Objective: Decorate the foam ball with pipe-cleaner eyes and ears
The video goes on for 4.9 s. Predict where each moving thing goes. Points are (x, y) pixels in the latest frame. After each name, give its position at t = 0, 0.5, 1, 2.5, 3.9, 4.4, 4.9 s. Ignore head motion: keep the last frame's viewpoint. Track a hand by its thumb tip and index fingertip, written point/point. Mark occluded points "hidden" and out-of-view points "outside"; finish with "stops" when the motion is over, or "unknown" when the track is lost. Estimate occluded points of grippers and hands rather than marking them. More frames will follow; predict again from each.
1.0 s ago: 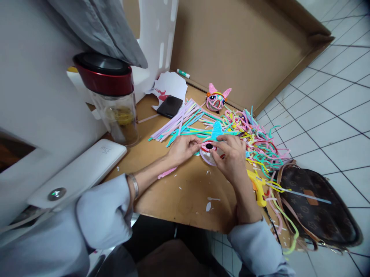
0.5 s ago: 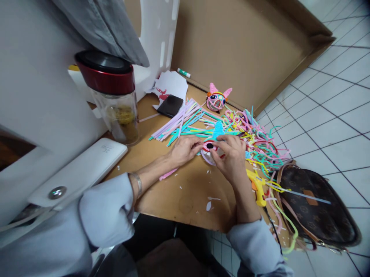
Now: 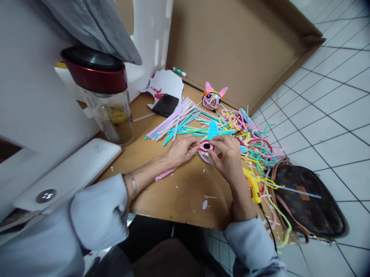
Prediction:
pink pipe cleaner: (200, 145) (204, 145) (212, 144) (209, 144) stops
left hand: (198, 147)/(198, 149) (202, 147)/(202, 150) (211, 145)/(210, 148) (210, 148)/(210, 145) (206, 145)/(209, 144) (211, 148)/(208, 147) (213, 147)/(206, 144)
right hand: (209, 148)/(206, 144) (214, 148)/(212, 142) (221, 147)/(220, 141) (221, 148)/(219, 143) (222, 148)/(220, 146) stops

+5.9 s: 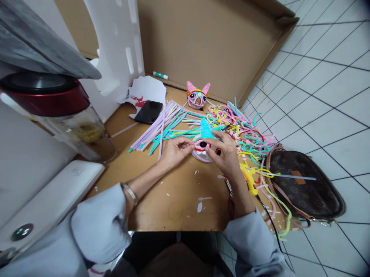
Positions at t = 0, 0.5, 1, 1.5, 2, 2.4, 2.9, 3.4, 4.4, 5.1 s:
pink pipe cleaner: (195, 145) (196, 146) (195, 147) (194, 147) (193, 146) (195, 140) (194, 135) (181, 156) (183, 152) (165, 157)
left hand: (198, 147)/(194, 148) (198, 147)/(195, 149) (197, 149)/(195, 147) (194, 149)/(192, 150) (193, 148)/(191, 150) (192, 143)/(190, 146) (189, 133)/(184, 136) (187, 125)/(179, 136) (180, 121)/(173, 132) (164, 114)/(158, 116)
right hand: (206, 147)/(202, 141) (206, 148)/(203, 144) (207, 148)/(204, 144) (207, 148)/(204, 144) (206, 148)/(203, 143) (207, 146)/(204, 142) (200, 149)/(200, 155) (185, 159)/(187, 167) (180, 165)/(185, 163) (186, 167)/(185, 169)

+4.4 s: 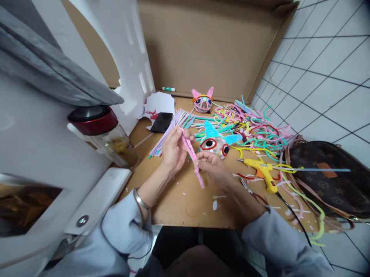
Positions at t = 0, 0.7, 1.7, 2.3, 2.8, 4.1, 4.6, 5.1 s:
pink pipe cleaner: (191, 152) (177, 158) (211, 182) (218, 184) (230, 181) (221, 172) (221, 180) (223, 182)
red-handled scissors: (250, 191) (250, 191) (250, 191) (250, 191) (249, 196) (236, 200) (233, 198) (234, 201)
left hand: (185, 126)/(181, 136) (172, 122)/(167, 124) (206, 155)/(206, 159) (224, 192)/(228, 189) (226, 188)/(225, 188) (224, 180)/(221, 178) (224, 187)/(224, 186) (226, 191)/(224, 188)
right hand: (190, 164)/(195, 163) (196, 165)/(195, 168) (219, 187)/(215, 194) (223, 186)/(221, 196) (254, 194)/(248, 192) (231, 204)/(222, 191) (223, 201)/(219, 193) (226, 202)/(224, 201)

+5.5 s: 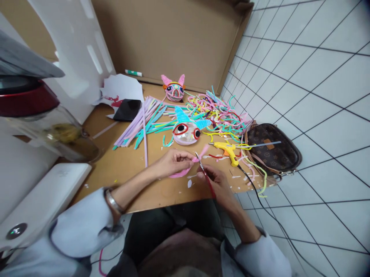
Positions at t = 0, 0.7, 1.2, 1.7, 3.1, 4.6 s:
pink pipe cleaner: (193, 161) (190, 162) (193, 157) (196, 162) (188, 151) (194, 159)
red-handled scissors: (205, 175) (209, 175) (210, 170) (208, 166) (212, 161) (220, 168)
left hand: (197, 166)/(197, 166) (197, 164)/(197, 159) (198, 162)/(196, 160) (201, 165)/(199, 167) (192, 151)/(189, 155) (181, 157)/(172, 163)
right hand: (195, 174)/(198, 179) (198, 177)/(201, 171) (198, 172)/(200, 168) (196, 163)/(200, 164) (207, 164)/(201, 156) (224, 161)/(204, 170)

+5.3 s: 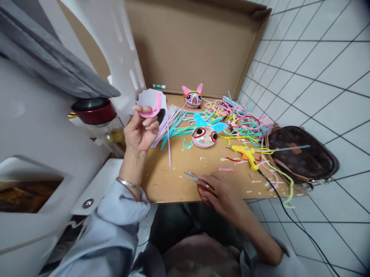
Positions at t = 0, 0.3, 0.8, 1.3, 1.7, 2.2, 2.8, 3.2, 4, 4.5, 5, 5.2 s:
pink pipe cleaner: (153, 112) (158, 117) (171, 126) (179, 130) (183, 131) (184, 127) (189, 131) (189, 129) (191, 129) (192, 137) (189, 140) (189, 142)
red-handled scissors: (199, 182) (158, 166) (156, 158) (147, 150) stops
curved pink pipe cleaner piece: hidden hidden hidden hidden hidden (175, 136) (193, 151) stops
left hand: (143, 104)/(139, 110) (145, 105)/(138, 111) (163, 114)/(154, 119) (177, 121)/(175, 125) (183, 125)/(180, 126) (176, 120)/(174, 125) (182, 130)/(185, 131) (182, 129)/(186, 129) (190, 129)/(191, 133) (191, 134)/(192, 134) (191, 131)/(190, 135) (191, 131)/(189, 136)
right hand: (200, 190)/(197, 185) (161, 174)/(160, 177) (159, 160)/(162, 170) (183, 135)/(179, 141) (187, 136)/(180, 141) (193, 130)/(188, 137) (189, 131)/(186, 140) (189, 133)/(189, 139) (192, 128)/(195, 131) (191, 131)/(191, 133) (191, 133)/(190, 136) (189, 133)/(190, 138)

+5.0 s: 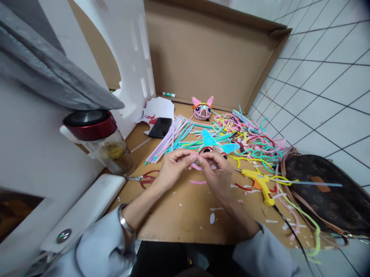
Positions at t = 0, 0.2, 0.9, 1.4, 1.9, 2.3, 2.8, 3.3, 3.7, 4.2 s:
pink pipe cleaner: (196, 165) (195, 168) (201, 160) (198, 161) (197, 161) (197, 161) (197, 165) (198, 169) (198, 168) (198, 166)
right hand: (199, 158)/(198, 161) (196, 158)/(197, 163) (207, 152)/(208, 157) (203, 157)/(201, 162) (202, 158)/(200, 163) (202, 159)/(198, 164) (200, 158)/(193, 157) (198, 158)/(197, 159) (197, 158)/(200, 159) (200, 155)/(201, 159)

